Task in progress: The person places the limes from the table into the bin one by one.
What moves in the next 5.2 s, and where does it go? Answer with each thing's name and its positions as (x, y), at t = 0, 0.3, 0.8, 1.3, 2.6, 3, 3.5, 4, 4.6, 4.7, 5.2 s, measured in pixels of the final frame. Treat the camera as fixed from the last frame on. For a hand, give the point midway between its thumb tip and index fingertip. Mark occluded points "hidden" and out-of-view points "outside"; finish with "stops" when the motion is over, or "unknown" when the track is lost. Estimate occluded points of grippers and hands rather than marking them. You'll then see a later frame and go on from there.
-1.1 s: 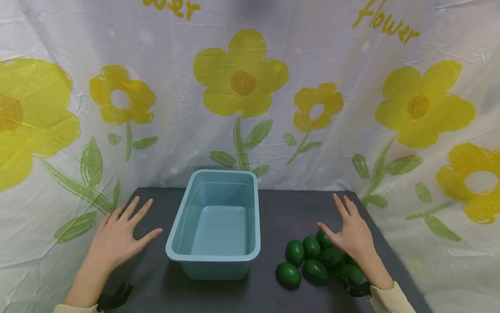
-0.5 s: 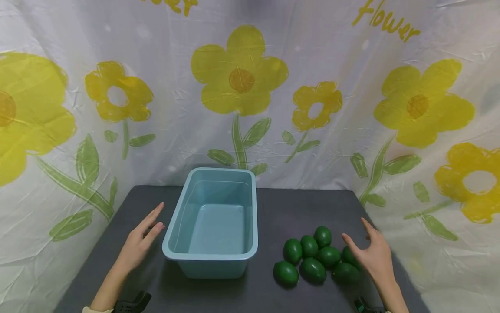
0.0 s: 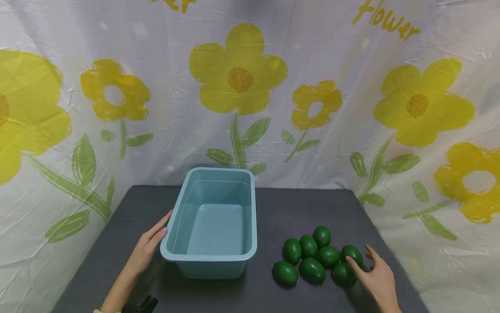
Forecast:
green lime: (345, 273) (345, 273) (345, 274) (344, 275) (340, 246) (323, 235) (306, 224) (290, 216) (273, 203) (269, 200) (250, 195)
right hand: (352, 249) (348, 258) (341, 269) (339, 270) (337, 240) (322, 231) (306, 222) (289, 214) (273, 201) (269, 199) (251, 193)

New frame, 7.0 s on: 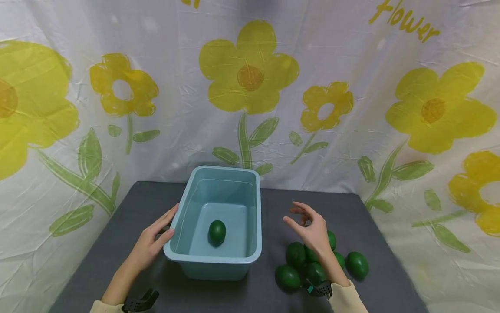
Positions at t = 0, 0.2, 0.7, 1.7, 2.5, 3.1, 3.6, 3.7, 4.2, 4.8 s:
green lime: (295, 254) (295, 254) (295, 254) (296, 252) (298, 247) (300, 234) (300, 225) (300, 223) (298, 216) (288, 206)
right hand: (283, 210) (287, 219) (292, 234) (290, 251) (290, 243) (295, 229) (298, 221) (298, 219) (296, 212) (286, 204)

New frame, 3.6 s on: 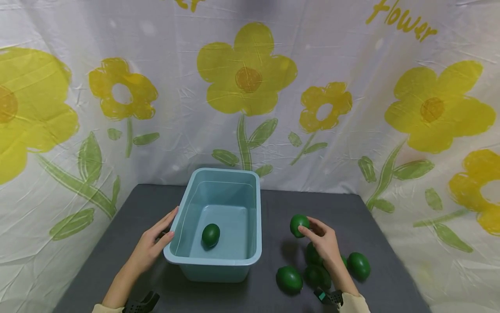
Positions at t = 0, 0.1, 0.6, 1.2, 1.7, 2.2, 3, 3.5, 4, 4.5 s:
green lime: (299, 226) (299, 223) (297, 216) (287, 207) (275, 200) (263, 196) (246, 198) (200, 247) stops
right hand: (298, 222) (298, 220) (296, 213) (286, 205) (274, 198) (262, 193) (245, 192) (248, 192) (265, 192) (281, 198)

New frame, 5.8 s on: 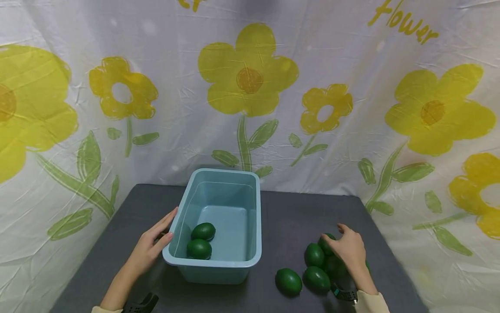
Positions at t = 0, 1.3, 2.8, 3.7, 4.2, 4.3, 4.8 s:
green lime: (327, 243) (325, 239) (313, 212) (289, 204) (277, 199) (274, 197) (264, 194)
right hand: (325, 229) (321, 237) (312, 211) (286, 203) (273, 198) (270, 197) (260, 195)

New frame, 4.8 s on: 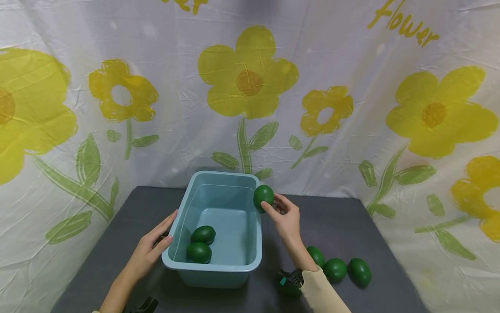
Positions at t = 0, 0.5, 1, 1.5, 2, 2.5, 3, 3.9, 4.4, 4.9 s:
green lime: (263, 198) (254, 202) (216, 215) stops
green lime: (289, 287) (289, 287) (289, 287) (289, 287) (289, 287) (289, 287) (289, 287) (288, 286) (288, 270) (294, 246)
right hand: (260, 198) (250, 199) (252, 197) (262, 201) (275, 210) (277, 230) (278, 257) (282, 287) (281, 269) (288, 244)

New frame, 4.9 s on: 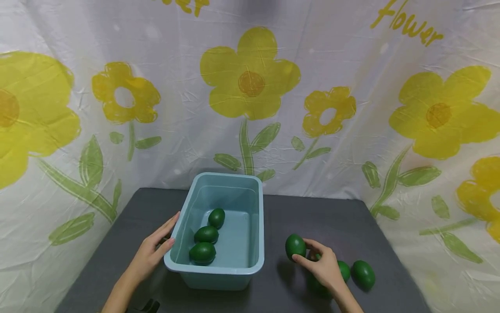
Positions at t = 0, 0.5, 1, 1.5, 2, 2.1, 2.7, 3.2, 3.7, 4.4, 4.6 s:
green lime: (296, 248) (299, 233) (291, 222) (286, 213) (276, 204) (273, 203) (260, 204) (252, 206) (239, 264) stops
right hand: (291, 246) (294, 233) (287, 223) (282, 213) (272, 204) (271, 204) (255, 205) (248, 205) (253, 204) (284, 210) (292, 213)

